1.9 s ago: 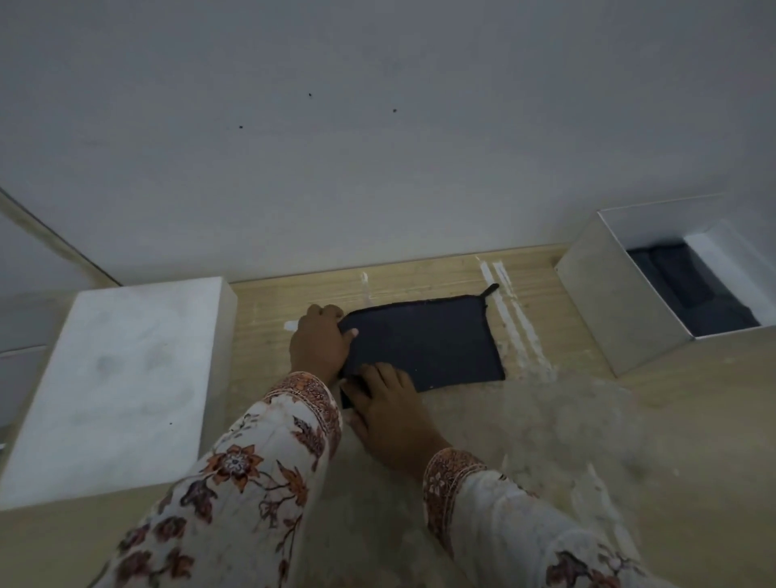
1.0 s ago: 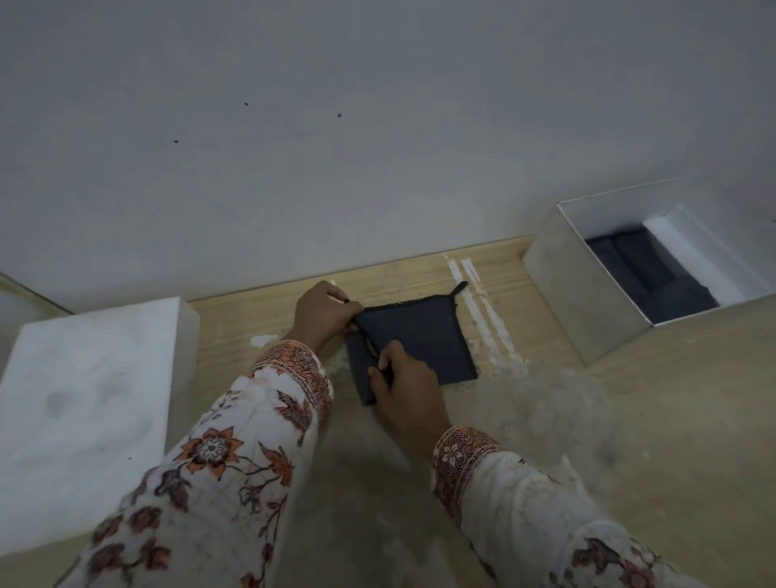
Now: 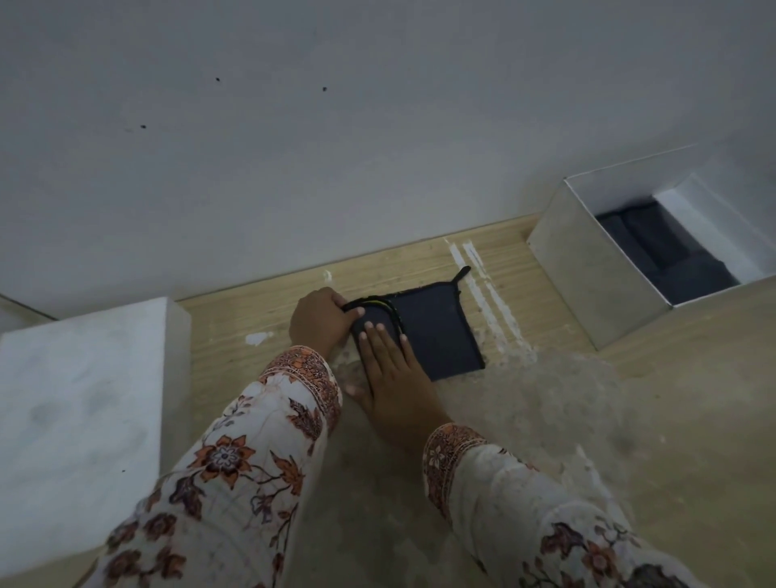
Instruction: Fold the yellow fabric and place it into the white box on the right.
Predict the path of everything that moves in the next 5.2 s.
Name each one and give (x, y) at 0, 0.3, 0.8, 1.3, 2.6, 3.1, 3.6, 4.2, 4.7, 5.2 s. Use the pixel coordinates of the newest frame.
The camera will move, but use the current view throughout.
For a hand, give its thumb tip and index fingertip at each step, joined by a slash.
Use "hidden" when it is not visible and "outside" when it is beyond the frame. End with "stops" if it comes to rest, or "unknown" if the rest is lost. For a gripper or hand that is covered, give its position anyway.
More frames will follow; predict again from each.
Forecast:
dark gray cloth with loop: (415, 331) (418, 329) (430, 323) (431, 316) (457, 313) (503, 273) (650, 201) (677, 210) (671, 223) (672, 223)
left hand: (363, 306)/(347, 309) (362, 303)/(348, 302) (411, 297)/(403, 284) (402, 300)/(382, 289) (462, 283)/(447, 281) (529, 221)/(504, 215) (691, 142)/(654, 143) (688, 208)/(686, 190) (682, 228)/(693, 193) (663, 225)/(681, 191)
right hand: (347, 380)/(364, 334) (375, 371)/(372, 345) (447, 347)/(449, 337) (398, 367)/(418, 325) (476, 342)/(473, 320) (553, 247)/(534, 261) (727, 172)/(710, 179) (744, 200)/(731, 199) (734, 205)/(738, 191) (723, 228)/(717, 227)

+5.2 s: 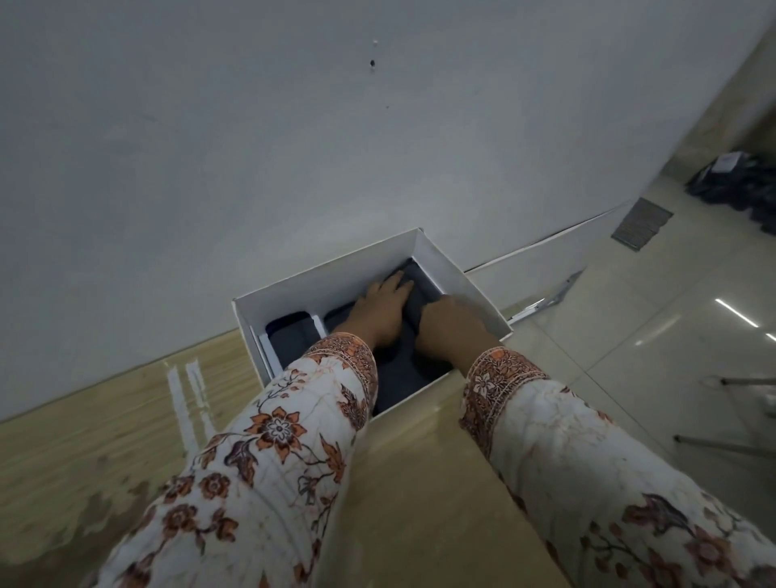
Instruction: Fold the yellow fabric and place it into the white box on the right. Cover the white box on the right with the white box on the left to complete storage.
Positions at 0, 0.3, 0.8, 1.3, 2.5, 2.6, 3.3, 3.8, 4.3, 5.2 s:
white box lid: outside outside outside outside outside outside outside outside (171, 314) (370, 292)
left hand: (391, 314)/(406, 276) (382, 306)/(398, 278) (133, 355)/(145, 319) outside outside outside outside outside (25, 495)/outside (387, 419)/(302, 358)
right hand: (423, 321)/(430, 314) (440, 306)/(433, 302) (208, 354)/(196, 343) outside outside outside outside outside (269, 376)/(311, 293) (476, 300)/(477, 268)

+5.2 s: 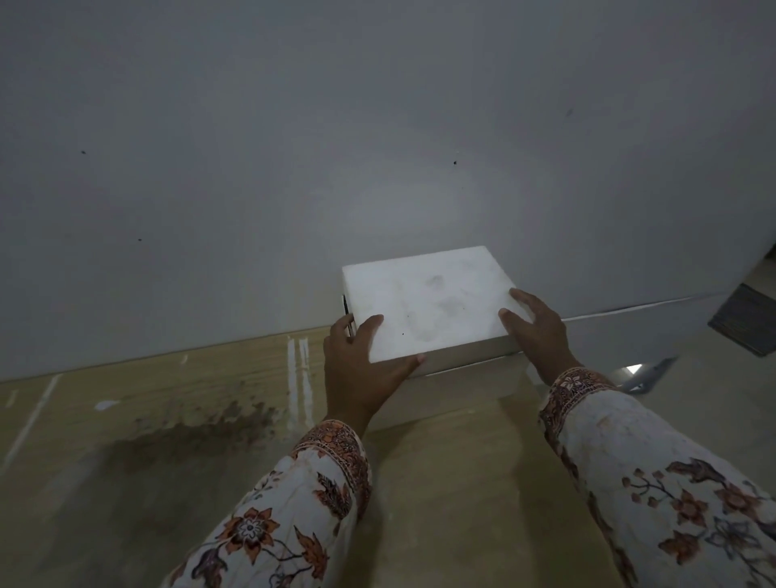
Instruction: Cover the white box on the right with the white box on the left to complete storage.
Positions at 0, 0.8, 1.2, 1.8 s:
white box lid: (432, 302) (429, 325) (432, 306) (433, 307)
left hand: (422, 358)/(381, 319) (416, 404)/(379, 334) (411, 380)/(385, 313) (418, 368)/(385, 315)
right hand: (502, 313)/(508, 294) (478, 344)/(493, 329) (480, 329)/(496, 317) (476, 323)/(495, 309)

